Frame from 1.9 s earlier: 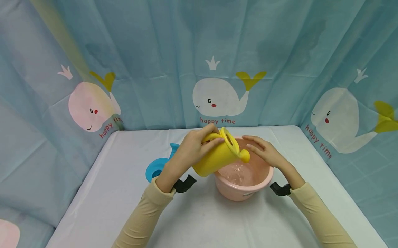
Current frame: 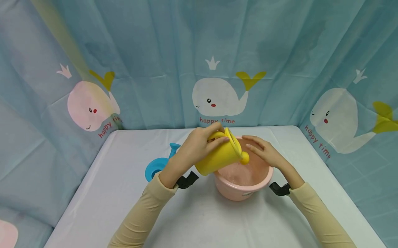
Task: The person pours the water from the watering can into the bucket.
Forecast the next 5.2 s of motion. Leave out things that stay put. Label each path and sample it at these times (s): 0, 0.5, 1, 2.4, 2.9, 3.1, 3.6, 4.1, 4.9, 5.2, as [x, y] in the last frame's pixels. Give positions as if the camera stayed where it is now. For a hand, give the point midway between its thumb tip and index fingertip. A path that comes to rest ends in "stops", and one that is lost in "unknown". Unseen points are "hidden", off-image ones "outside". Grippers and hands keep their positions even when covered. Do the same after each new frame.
yellow watering can: [219, 152] [219, 152] [219, 152] [221, 153] [223, 153] [224, 153] [222, 153] [219, 152] [211, 148] [208, 147]
left hand: [221, 140] [222, 139] [222, 139] [227, 139] [231, 139] [233, 140] [231, 141] [229, 140] [220, 138] [217, 138]

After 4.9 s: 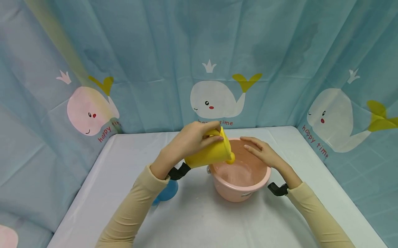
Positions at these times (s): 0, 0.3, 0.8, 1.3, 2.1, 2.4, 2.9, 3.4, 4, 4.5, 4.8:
yellow watering can: [208, 149] [205, 148] [202, 147] [196, 146] [186, 147] [183, 148] [174, 149] [164, 147] [150, 145] [135, 144] [132, 146]
left hand: [216, 139] [213, 138] [210, 138] [204, 137] [192, 137] [184, 136] [167, 136] [145, 135] [124, 138] [107, 143] [105, 147]

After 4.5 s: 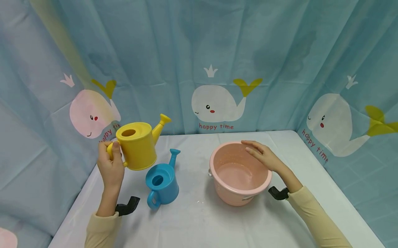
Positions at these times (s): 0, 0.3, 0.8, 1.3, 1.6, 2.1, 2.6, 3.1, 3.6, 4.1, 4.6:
yellow watering can: [137, 146] [135, 149] [132, 151] [133, 155] [135, 158] stops
left hand: [110, 145] [108, 149] [108, 155] [111, 161] [113, 164] [114, 165] [113, 167] [111, 167] [109, 169] [112, 175] [122, 182]

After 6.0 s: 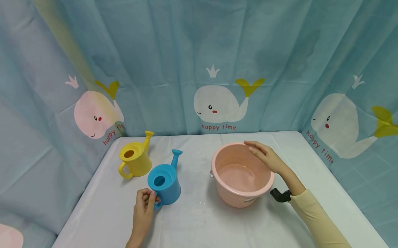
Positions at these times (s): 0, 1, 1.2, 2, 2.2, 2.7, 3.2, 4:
blue watering can: [165, 184] [164, 184] [164, 184] [159, 178] [160, 177] [164, 175] [169, 173] [180, 167]
left hand: [148, 194] [151, 196] [149, 196] [140, 189] [140, 187] [142, 183] [146, 179] [156, 168]

